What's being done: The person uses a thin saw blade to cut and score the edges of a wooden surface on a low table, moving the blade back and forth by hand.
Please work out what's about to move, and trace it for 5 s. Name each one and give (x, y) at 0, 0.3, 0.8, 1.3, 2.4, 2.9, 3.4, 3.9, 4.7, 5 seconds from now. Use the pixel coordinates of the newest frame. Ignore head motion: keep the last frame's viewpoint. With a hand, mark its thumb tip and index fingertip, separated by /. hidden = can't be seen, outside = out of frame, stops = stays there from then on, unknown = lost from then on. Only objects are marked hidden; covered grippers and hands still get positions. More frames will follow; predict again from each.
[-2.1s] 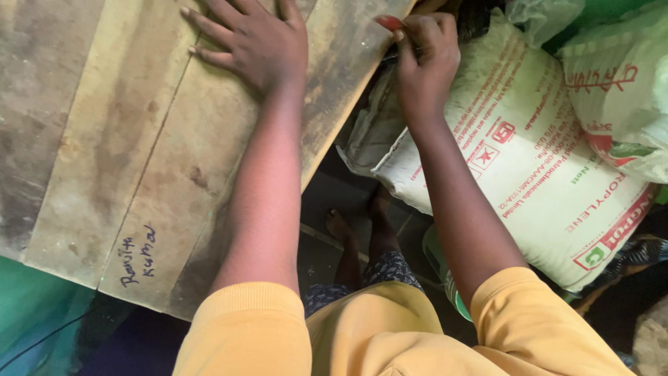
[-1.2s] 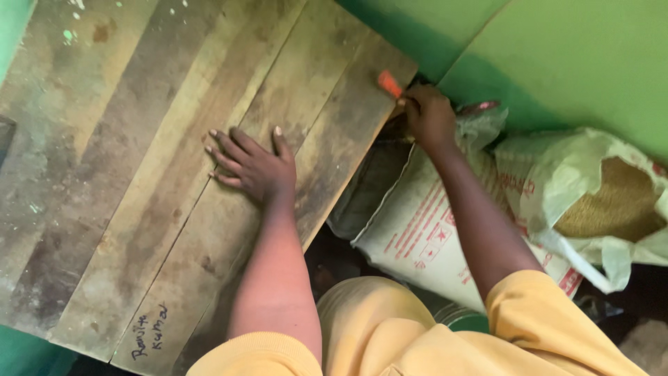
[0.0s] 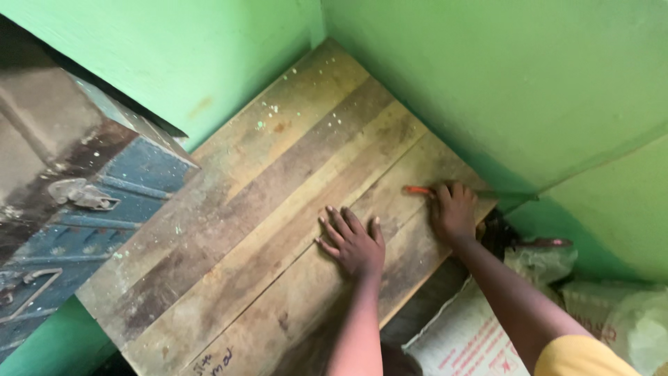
thin hacksaw blade with red and green ends: (464, 194) (466, 200) (461, 194) (365, 87) (343, 22) (367, 54) (380, 70) (396, 85) (400, 99) (367, 59)
left hand: (374, 220)/(342, 208) (366, 216)/(345, 209) (321, 148)/(293, 133) (326, 145)/(297, 128) stops
right hand: (433, 199)/(434, 188) (433, 201)/(436, 189) (431, 212)/(432, 198) (367, 99)/(358, 81) (348, 30)/(347, 26) (374, 58)/(372, 58) (389, 85)/(385, 75) (403, 94)/(402, 87) (404, 101)/(398, 96) (376, 64)/(373, 61)

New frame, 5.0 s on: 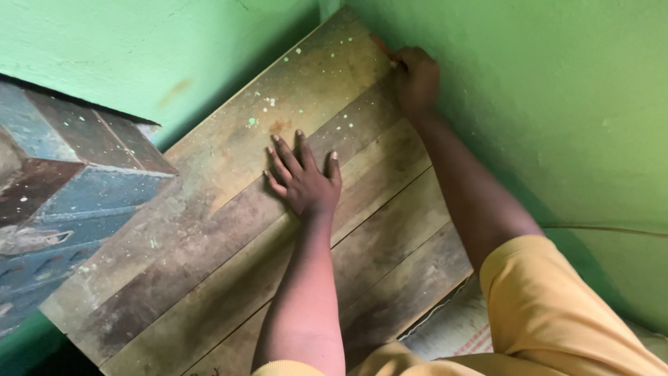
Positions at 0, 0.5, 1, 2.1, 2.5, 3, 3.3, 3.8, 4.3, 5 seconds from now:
thin hacksaw blade with red and green ends: (390, 54) (418, 61) (423, 98) (414, 89) (453, 142) (448, 141) (445, 133) (459, 149) (435, 115) (440, 124)
right hand: (401, 62)/(397, 58) (423, 74)/(423, 72) (434, 111)/(431, 103) (414, 100)/(413, 95) (461, 148)/(455, 138) (450, 149)/(448, 138) (449, 139)/(446, 130) (459, 152)/(457, 149) (433, 120)/(440, 120) (439, 131)/(440, 129)

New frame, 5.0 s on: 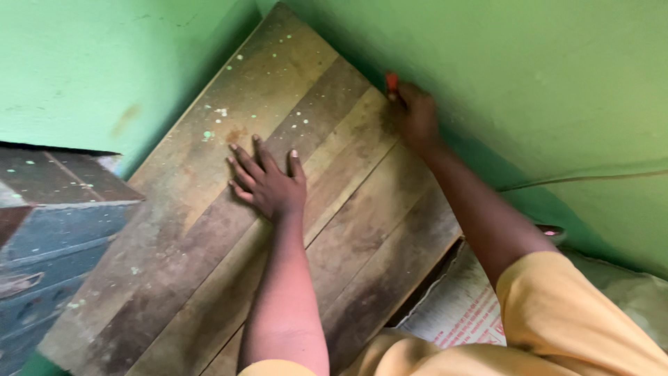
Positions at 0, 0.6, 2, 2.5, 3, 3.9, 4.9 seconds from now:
thin hacksaw blade with red and green ends: (394, 88) (458, 142) (477, 158) (463, 149) (485, 155) (339, 25) (425, 70)
left hand: (290, 153)/(253, 137) (297, 153)/(259, 138) (299, 156)/(262, 141) (300, 158)/(263, 142) (299, 157)/(262, 141) (304, 152)/(266, 136) (304, 153)/(265, 136)
right hand: (394, 96)/(395, 93) (456, 148)/(457, 139) (476, 162)/(474, 153) (463, 152)/(461, 150) (487, 159)/(483, 151) (341, 29)/(337, 24) (420, 80)/(419, 74)

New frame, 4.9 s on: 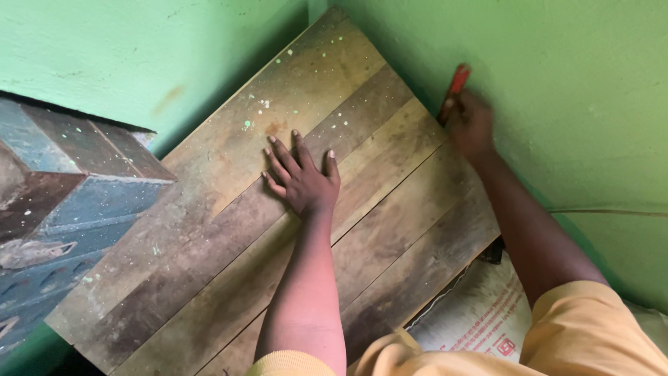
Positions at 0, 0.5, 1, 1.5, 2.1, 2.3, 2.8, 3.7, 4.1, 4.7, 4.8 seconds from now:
thin hacksaw blade with red and green ends: (454, 92) (377, 14) (376, 12) (376, 11) (379, 13) (417, 54) (383, 8) (397, 15) (433, 80) (401, 27) (388, 14)
right hand: (448, 100)/(447, 95) (379, 30)/(372, 3) unknown

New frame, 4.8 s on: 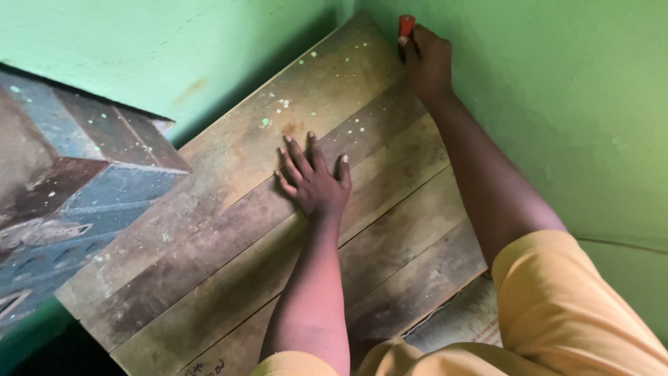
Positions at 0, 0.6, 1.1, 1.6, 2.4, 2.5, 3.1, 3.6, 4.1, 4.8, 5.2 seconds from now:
thin hacksaw blade with red and green ends: (405, 33) (486, 154) (414, 78) (478, 159) (445, 111) (466, 136) (413, 275) (413, 296) (327, 370) (272, 366) (259, 359)
left hand: (342, 156)/(309, 133) (337, 156)/(304, 133) (341, 157)/(309, 133) (333, 155)/(300, 134) (339, 159)/(305, 137) (337, 160)/(304, 138) (337, 167)/(303, 144) (382, 319)/(374, 301) outside outside (234, 371)/(234, 372)
right hand: (405, 40)/(409, 45) (483, 157)/(493, 161) (420, 81)/(421, 79) (476, 158)/(480, 155) (449, 109)/(447, 108) (466, 134)/(464, 134) (375, 286)/(372, 271) (403, 310)/(399, 301) (354, 364)/(349, 358) (293, 363)/(284, 362) (291, 349)/(284, 347)

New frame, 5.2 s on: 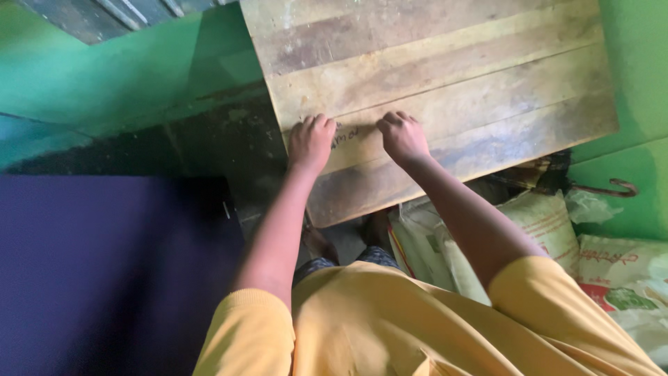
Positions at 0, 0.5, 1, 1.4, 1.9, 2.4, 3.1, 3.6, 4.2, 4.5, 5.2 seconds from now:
thin hacksaw blade with red and green ends: (357, 126) (356, 120) (356, 137) (357, 166) (356, 172) (358, 187) (355, 205) (349, 212) (413, 170) (395, 173) (357, 163)
left hand: (330, 126)/(328, 128) (327, 122)/(328, 121) (327, 135)/(329, 134) (324, 156)/(327, 156) (321, 177)/(325, 177) (325, 189)/(325, 190) (323, 203)/(324, 204) (320, 201)/(320, 203) (270, 157)/(271, 156) (268, 158)/(277, 161) (272, 157)/(285, 164)
right hand: (389, 129)/(382, 128) (386, 125)/(379, 124) (389, 138)/(380, 135) (387, 170)/(380, 164) (386, 180)/(381, 175) (386, 187)/(378, 177) (382, 199)/(378, 198) (373, 215)/(370, 208) (409, 160)/(420, 156) (392, 166)/(399, 163) (353, 160)/(356, 158)

